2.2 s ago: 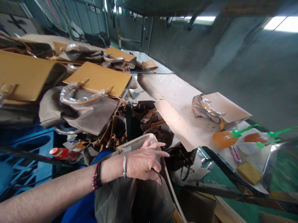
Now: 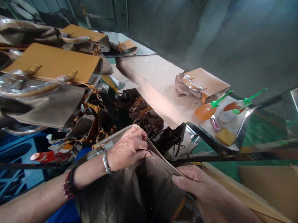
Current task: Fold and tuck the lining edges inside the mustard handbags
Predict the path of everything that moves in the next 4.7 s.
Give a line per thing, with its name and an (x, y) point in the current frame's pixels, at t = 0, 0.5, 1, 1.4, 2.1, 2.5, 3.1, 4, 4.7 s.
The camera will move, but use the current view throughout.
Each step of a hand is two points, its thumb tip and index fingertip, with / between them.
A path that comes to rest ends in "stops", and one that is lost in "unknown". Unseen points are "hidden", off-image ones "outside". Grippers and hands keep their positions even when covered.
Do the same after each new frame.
mustard handbag with brown lining: (133, 184) (135, 178) (135, 180) (135, 181) (132, 176) (127, 177) (130, 177) (122, 187) (126, 181)
left hand: (151, 154)/(143, 156) (153, 151)/(149, 153) (153, 150)/(149, 152) (150, 148)/(146, 153) (137, 151)/(132, 152) (137, 142)/(131, 145) (140, 142)/(136, 143) (129, 147)/(124, 151) (121, 150)/(122, 152)
right hand: (174, 179)/(174, 191) (174, 174)/(175, 185) (173, 168)/(173, 179) (168, 162)/(169, 172) (158, 159)/(160, 168) (157, 168)/(161, 175) (158, 166)/(161, 176) (141, 160)/(150, 168) (133, 150)/(139, 158)

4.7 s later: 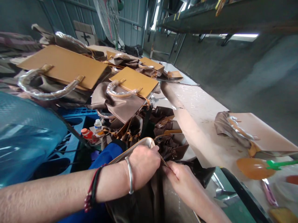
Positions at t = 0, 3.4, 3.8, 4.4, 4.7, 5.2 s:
mustard handbag with brown lining: (151, 195) (146, 174) (147, 178) (142, 185) (142, 186) (141, 190)
left hand: (154, 162)/(153, 164) (150, 166)/(155, 155) (154, 169)/(159, 163) (151, 164)/(155, 165) (152, 162)/(153, 163) (154, 162)/(156, 162)

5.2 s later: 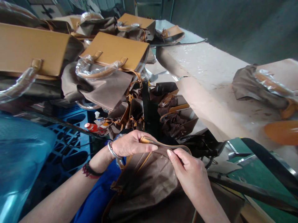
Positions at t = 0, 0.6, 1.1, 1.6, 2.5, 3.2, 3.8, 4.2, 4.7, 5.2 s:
mustard handbag with brown lining: (147, 181) (147, 181) (150, 185) (154, 187) (161, 176) (162, 175) (162, 175) (161, 171) (161, 164) (162, 165)
left hand: (157, 149)/(161, 148) (156, 147)/(157, 148) (157, 148)/(157, 150) (158, 148)/(157, 152) (158, 146)/(154, 150) (156, 143)/(156, 148) (160, 141)/(150, 149) (174, 154)/(164, 150) (167, 141)/(156, 144) (144, 126)/(130, 133)
right hand: (170, 152)/(170, 161) (169, 151)/(172, 163) (169, 151)/(172, 163) (170, 151)/(174, 163) (181, 154)/(181, 147) (178, 150)/(175, 151) (178, 149)/(174, 150) (180, 150)/(175, 152) (185, 168)/(194, 142) (227, 164)/(209, 165)

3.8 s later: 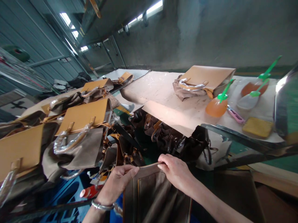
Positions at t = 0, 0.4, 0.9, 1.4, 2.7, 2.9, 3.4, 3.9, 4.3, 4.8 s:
mustard handbag with brown lining: (156, 197) (155, 194) (147, 188) (133, 189) (144, 219) (145, 220) (147, 219) (145, 216) (149, 217) (147, 220)
left hand: (139, 168)/(139, 179) (157, 171)/(151, 172) (144, 164)/(138, 172) (110, 168)/(103, 180) (129, 199)/(130, 211) (129, 200)/(130, 212) (130, 205)/(134, 209) (141, 181)/(147, 184) (141, 181)/(148, 183) (138, 180)/(146, 181)
right hand: (162, 164)/(160, 166) (163, 164)/(161, 167) (163, 179)/(163, 152) (174, 159)/(169, 166) (147, 170)/(147, 170) (145, 170)/(138, 164) (143, 171)/(147, 176) (145, 171)/(141, 166) (147, 171)/(140, 165) (143, 170)/(140, 170)

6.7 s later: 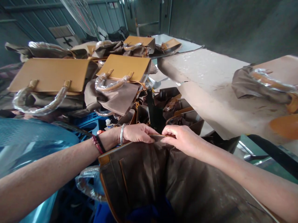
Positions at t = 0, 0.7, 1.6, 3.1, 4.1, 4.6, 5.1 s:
mustard handbag with brown lining: (165, 181) (167, 176) (164, 176) (159, 173) (160, 171) (163, 180) (163, 186)
left hand: (157, 145)/(164, 142) (168, 138)/(168, 141) (169, 146)/(160, 151) (164, 148)/(160, 151) (163, 147)/(163, 151) (168, 150)/(165, 154) (164, 149)/(164, 154)
right hand: (163, 139)/(165, 140) (174, 143)/(170, 135) (164, 162)/(163, 158) (158, 168)/(155, 167) (173, 192)/(164, 170) (170, 147)/(169, 148) (167, 143)/(168, 146)

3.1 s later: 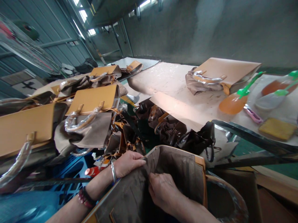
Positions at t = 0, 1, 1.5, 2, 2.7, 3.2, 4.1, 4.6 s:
mustard handbag with brown lining: (154, 191) (151, 188) (154, 197) (156, 203) (156, 201) (156, 186) (160, 187) (162, 186)
left hand: (148, 163)/(148, 167) (147, 163)/(150, 165) (150, 165)/(152, 169) (148, 165)/(151, 168) (149, 165)/(153, 167) (147, 156)/(152, 157) (146, 152)/(152, 151) (150, 153)/(156, 152)
right hand: (153, 184)/(150, 186) (162, 205)/(154, 186) (154, 160)/(154, 161) (150, 157)/(152, 159) (155, 156)/(154, 155) (169, 155)/(171, 159) (166, 152)/(165, 154) (161, 152)/(164, 155)

